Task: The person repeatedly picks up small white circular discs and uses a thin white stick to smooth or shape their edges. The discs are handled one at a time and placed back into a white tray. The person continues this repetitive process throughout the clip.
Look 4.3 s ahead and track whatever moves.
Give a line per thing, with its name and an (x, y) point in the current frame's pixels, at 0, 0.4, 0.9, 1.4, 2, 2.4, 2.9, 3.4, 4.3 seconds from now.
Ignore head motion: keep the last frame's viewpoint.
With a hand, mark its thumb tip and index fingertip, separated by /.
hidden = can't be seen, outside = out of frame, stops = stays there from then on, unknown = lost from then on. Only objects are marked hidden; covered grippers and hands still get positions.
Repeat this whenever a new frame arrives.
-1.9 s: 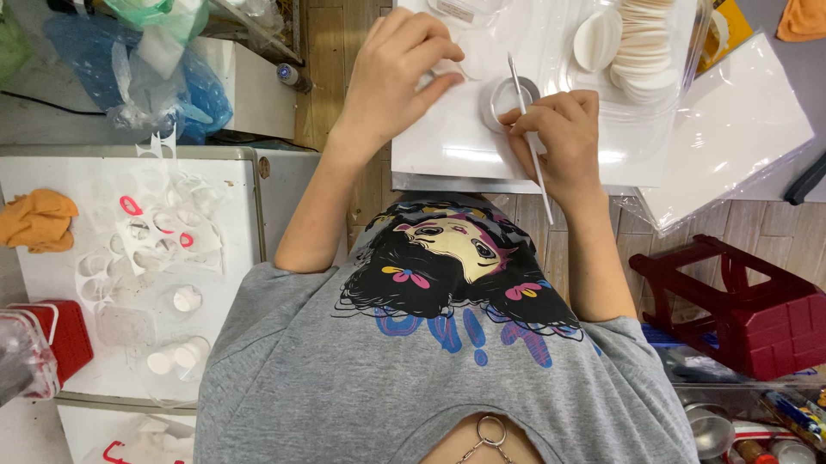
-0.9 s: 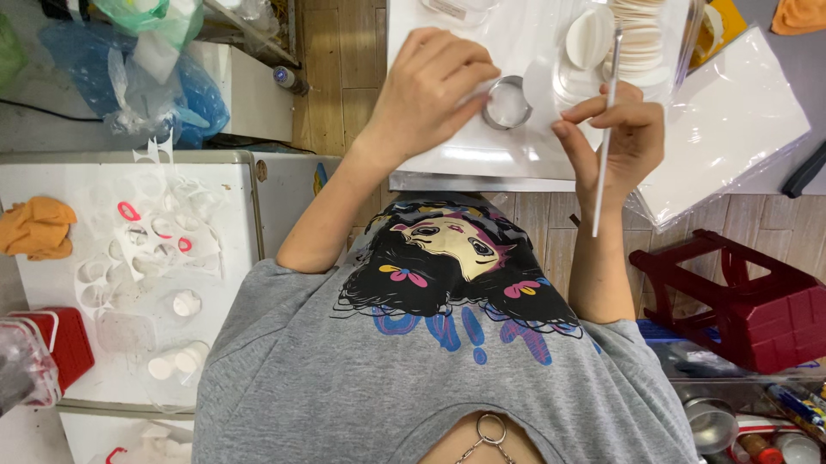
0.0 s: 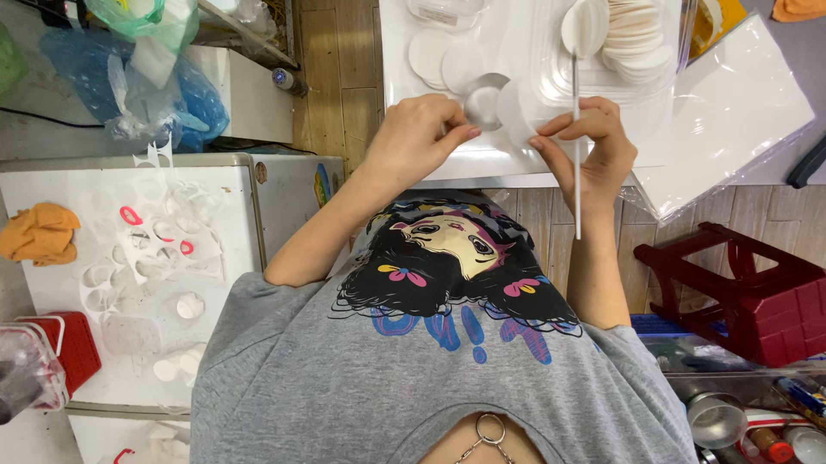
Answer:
thin white brush: (576, 142) (550, 137) (549, 124) (535, 130) (540, 131) (543, 137) (568, 141) (590, 142) (623, 150)
round metal ring mold: (488, 101) (482, 102) (495, 93) (498, 101) (503, 99) (508, 102) (511, 102) (508, 95) (506, 88)
thin white disc: (519, 112) (491, 122) (504, 109) (494, 127) (499, 126) (497, 127) (498, 120) (498, 120) hidden
thin white disc: (465, 66) (465, 66) (465, 66) (465, 66) (465, 66) (465, 66) (465, 66) (469, 57) (567, 102)
left hand: (478, 129)/(460, 129) (457, 114)/(453, 91) (478, 118)/(485, 99) (472, 114)/(478, 114) (486, 121)/(480, 111) (487, 126)/(482, 113) (453, 59)/(431, 35) (474, 70)/(474, 39) (494, 114)/(485, 101)
right hand: (533, 134)/(567, 134) (518, 134)/(532, 133) (529, 119)/(536, 120) (514, 127)/(516, 123) (507, 126)/(526, 122) (511, 125)/(531, 128) (536, 128)/(551, 129) (562, 121)/(577, 121) (589, 100)/(599, 97)

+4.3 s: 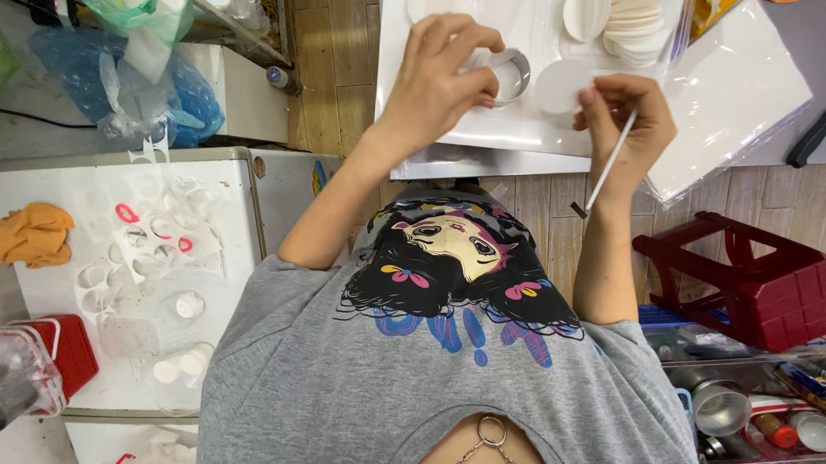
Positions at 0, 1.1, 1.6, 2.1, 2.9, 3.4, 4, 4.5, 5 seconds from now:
thin white brush: (622, 137) (563, 120) (564, 122) (550, 125) (567, 108) (605, 96) (655, 81) (600, 117) (601, 116)
round metal ring mold: (503, 76) (505, 75) (505, 75) (505, 75) (509, 84) (504, 85) (507, 88) stops
thin white disc: (565, 88) (497, 97) (500, 98) (501, 96) (501, 105) (499, 103) (503, 103) (505, 112) (506, 116)
left hand: (492, 102)/(482, 90) (490, 88)/(467, 67) (498, 96)/(473, 69) (500, 98)/(476, 76) (490, 99)/(485, 98) (493, 105)/(487, 99) (496, 118)/(486, 109) (499, 127)/(489, 104) (500, 128)/(488, 107)
right hand: (587, 87)/(597, 83) (519, 97)/(538, 101) (520, 99)/(540, 102) (502, 115)/(527, 116) (523, 113)/(538, 92) unknown

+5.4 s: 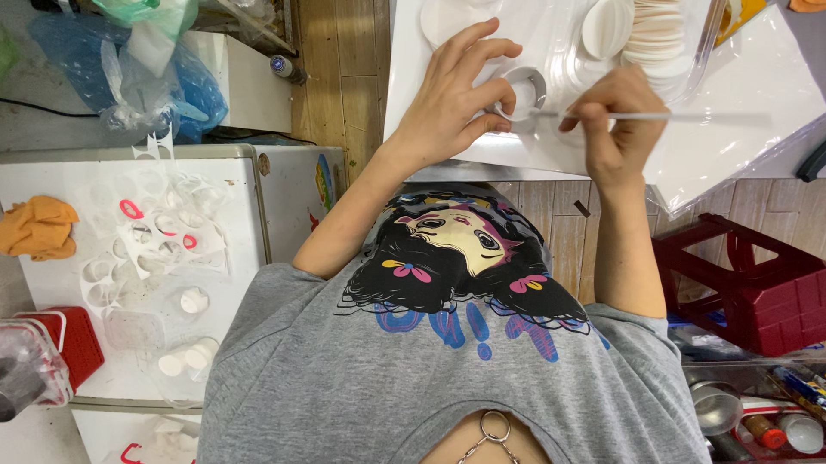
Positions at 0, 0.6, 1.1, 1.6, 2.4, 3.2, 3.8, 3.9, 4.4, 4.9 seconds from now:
thin white brush: (652, 117) (567, 113) (581, 102) (561, 133) (568, 74) (661, 110) (557, 110) stops
round metal ring mold: (520, 94) (521, 94) (522, 93) (518, 104) (511, 99) (513, 98) (502, 66) stops
thin white disc: hidden hidden hidden (455, 24) (455, 22) (587, 92) (497, 95) stops
left hand: (508, 130)/(499, 110) (507, 127)/(498, 109) (508, 107)/(492, 103) (462, 40)/outside (448, 13)/outside (509, 132)/(503, 120) (483, 86)/(463, 52) (480, 83)/(454, 50) (475, 71)/(449, 50) (480, 68)/(481, 58)
right hand: (580, 105)/(572, 113) (530, 115)/(555, 133) (540, 119)/(549, 118) (519, 137)/(524, 124) (535, 85)/(542, 83) (615, 78)/(623, 79) (518, 88)/(536, 94) stops

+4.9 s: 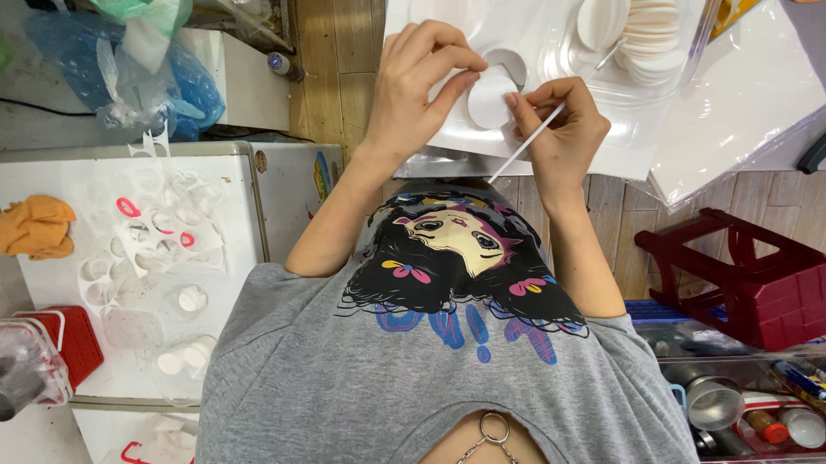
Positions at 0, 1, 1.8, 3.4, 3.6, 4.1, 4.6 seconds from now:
thin white brush: (556, 112) (553, 111) (562, 117) hidden (661, 77) (640, 107) (640, 106)
round metal ring mold: (499, 73) (504, 88) (521, 98) (524, 93) (526, 86) (532, 91) (532, 90)
thin white disc: (492, 99) (499, 109) (509, 116) (520, 111) stops
left hand: (476, 76)/(477, 65) (496, 119)/(486, 111) (496, 101)/(489, 97) (491, 113)/(489, 90) (501, 125)/(500, 83) (508, 129)/(509, 95) (508, 127)/(508, 94)
right hand: (513, 93)/(532, 101) (518, 117)/(530, 123) (525, 128)/(539, 122) unknown

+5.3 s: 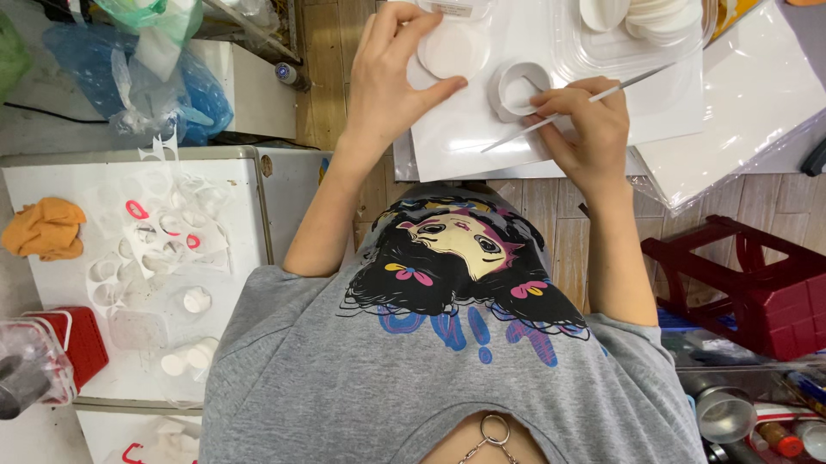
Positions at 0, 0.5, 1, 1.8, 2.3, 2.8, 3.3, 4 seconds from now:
thin white brush: (578, 107) (581, 130) (600, 121) (606, 128) (610, 115) (561, 123) (586, 143) (596, 143)
round metal ring mold: (521, 92) (495, 82) stops
thin white disc: (454, 49) (441, 45) (519, 98) (532, 109) (533, 102) (489, 107) (503, 115) (520, 124)
left hand: (456, 83)/(434, 25) (451, 81)/(429, 25) (524, 130)/(513, 63) (521, 104)/(504, 99) (488, 105)/(477, 97) (480, 98)/(458, 102) (505, 148)/(499, 78) (516, 168)/(514, 87)
right hand: (533, 116)/(542, 110) (529, 126)/(548, 124) (538, 109)/(591, 115) (555, 108)/(597, 119) (564, 92)/(597, 107) (514, 100)/(551, 119) (526, 121)/(567, 138) (528, 154)/(579, 138)

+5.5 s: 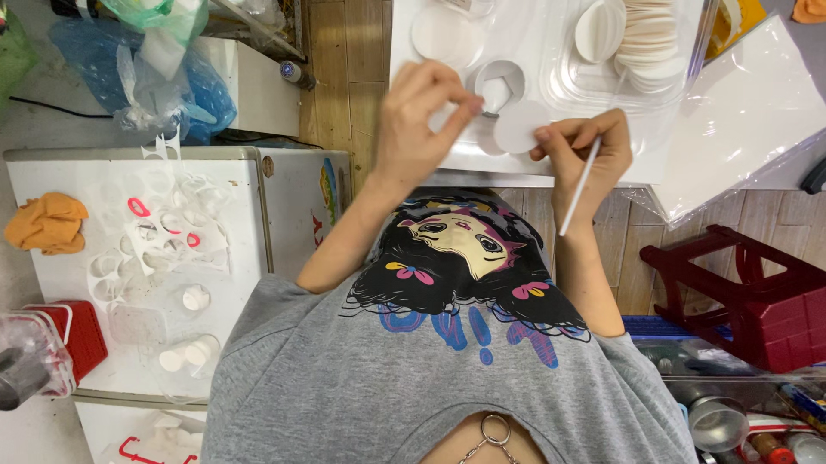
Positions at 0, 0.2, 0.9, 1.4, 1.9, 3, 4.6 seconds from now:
thin white brush: (594, 151) (572, 144) (574, 132) (574, 132) (575, 131) (570, 135) hidden
thin white disc: (520, 128) (500, 123) (504, 119) (505, 120) (507, 120) (514, 109) (498, 95)
left hand: (474, 101)/(462, 99) (480, 110)/(471, 111) (484, 111)/(471, 117) (483, 112)/(470, 117) (486, 115)/(472, 122) (510, 121)/(501, 112) (510, 106)/(499, 110)
right hand: (544, 123)/(581, 140) (523, 119)/(565, 137) (527, 107)/(564, 130) (526, 108)/(563, 131) (530, 106)/(565, 130) (530, 113)/(553, 123) unknown

